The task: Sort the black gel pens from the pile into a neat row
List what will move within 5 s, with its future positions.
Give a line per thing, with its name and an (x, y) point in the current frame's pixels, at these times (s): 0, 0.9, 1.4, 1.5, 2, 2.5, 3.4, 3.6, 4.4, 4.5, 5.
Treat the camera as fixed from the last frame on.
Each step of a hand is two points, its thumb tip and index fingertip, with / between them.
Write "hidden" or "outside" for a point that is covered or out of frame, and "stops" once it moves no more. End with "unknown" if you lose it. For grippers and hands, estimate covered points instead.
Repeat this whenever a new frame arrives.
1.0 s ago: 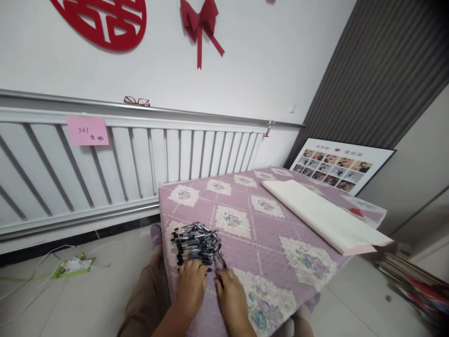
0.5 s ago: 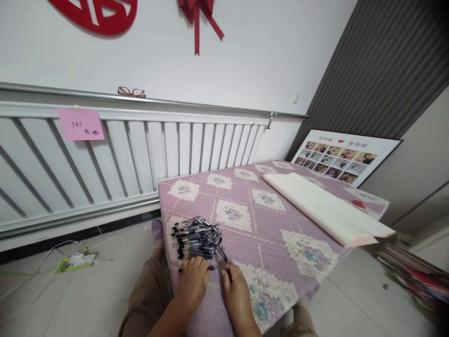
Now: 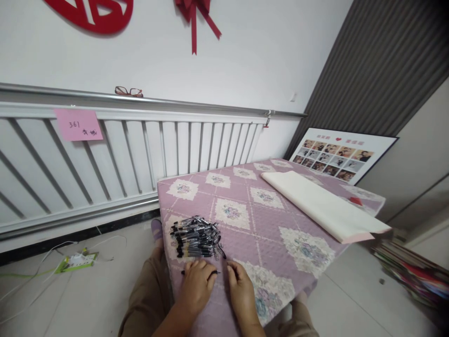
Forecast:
right hand: (228, 265)/(225, 262) (224, 273)/(220, 272) (223, 276)/(218, 277) (222, 276)/(218, 277) (221, 277)/(218, 271) (221, 276)/(218, 275) (222, 275)/(218, 273) (221, 276)/(217, 275) (221, 275)/(219, 279) (220, 275)/(219, 278) (220, 276)/(219, 272)

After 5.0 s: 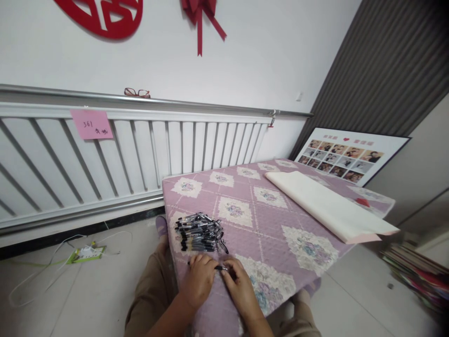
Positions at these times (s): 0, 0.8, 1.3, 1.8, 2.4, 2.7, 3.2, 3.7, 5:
black gel pen: (208, 266) (210, 265) (213, 266) (213, 266) (213, 265) (209, 261) (205, 256) (208, 258) (214, 264)
left hand: (213, 267)/(220, 266) (213, 267)/(219, 260) (211, 267)/(215, 268) (211, 268)/(215, 267) (210, 267)/(215, 267) (208, 263)/(212, 261) (205, 257)/(209, 252) (207, 259)/(212, 257) (211, 266)/(215, 265)
right hand: (223, 269)/(222, 266) (227, 266)/(223, 268) (232, 263)/(231, 274) (231, 265)/(228, 265) (230, 264)/(228, 264) (234, 261)/(231, 260) (219, 249)/(220, 246) (226, 253)/(227, 246) (241, 257)/(244, 250)

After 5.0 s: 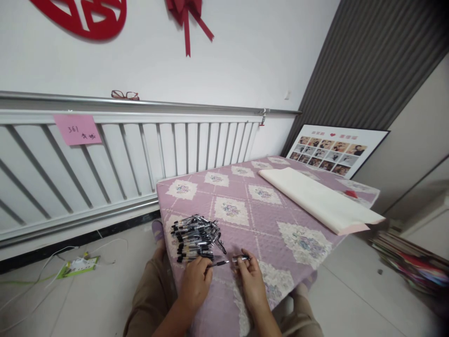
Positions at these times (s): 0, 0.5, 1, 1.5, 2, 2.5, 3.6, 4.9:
black gel pen: (212, 266) (214, 266) (217, 265) (246, 249) (248, 238) stops
right hand: (239, 257)/(241, 249) (229, 262)/(226, 253) (230, 259)/(228, 251) (262, 243)/(264, 241) (261, 230)/(261, 228) (261, 230)/(261, 230) (224, 240)/(220, 237) (230, 265)/(225, 261)

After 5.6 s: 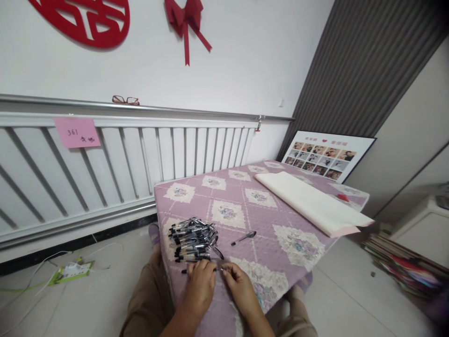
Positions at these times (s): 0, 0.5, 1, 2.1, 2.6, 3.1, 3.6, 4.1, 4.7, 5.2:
right hand: (223, 269)/(220, 267) (221, 272)/(218, 271) (221, 274)/(219, 274) (219, 270)/(217, 276) (221, 273)/(217, 271) (221, 270)/(220, 275) (222, 271)/(220, 266) (221, 272)/(220, 274) stops

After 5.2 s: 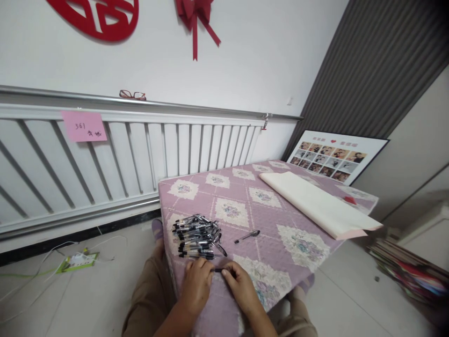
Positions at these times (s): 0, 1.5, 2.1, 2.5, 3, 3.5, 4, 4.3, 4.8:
black gel pen: (210, 271) (208, 266) (208, 267) (212, 269) (214, 271) (228, 265) (252, 246) stops
right hand: (223, 269)/(223, 272) (225, 248)/(225, 250) (235, 264)/(232, 262) (229, 267)/(226, 264) (225, 271)/(224, 272) (238, 257)/(236, 252) (267, 240)/(269, 238) (263, 234)/(262, 235) (261, 233)/(260, 233)

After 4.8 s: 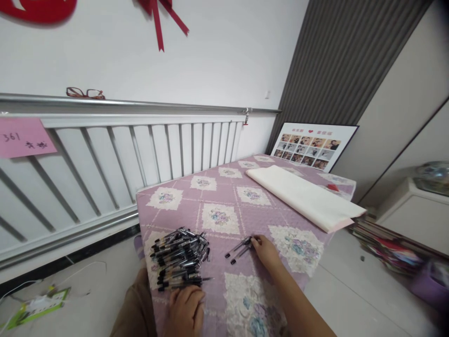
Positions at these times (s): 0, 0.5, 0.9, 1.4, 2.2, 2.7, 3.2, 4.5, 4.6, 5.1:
black gel pen: (180, 286) (180, 286) (180, 286) (179, 287) (180, 293) (180, 297) (180, 298) (183, 302) stops
left hand: (198, 304)/(204, 296) (197, 301)/(205, 294) (187, 295)/(195, 287) (185, 293)/(193, 285) (188, 294)/(192, 290) (191, 296)/(194, 292) (190, 296)/(195, 292) (190, 303)/(198, 295) stops
right hand: (252, 238)/(251, 237) (254, 247)/(253, 246) (226, 270)/(224, 268) (216, 269)/(212, 266) (212, 258)/(210, 257) (217, 279)/(214, 271) (212, 290)/(210, 289) (208, 302)/(203, 300) stops

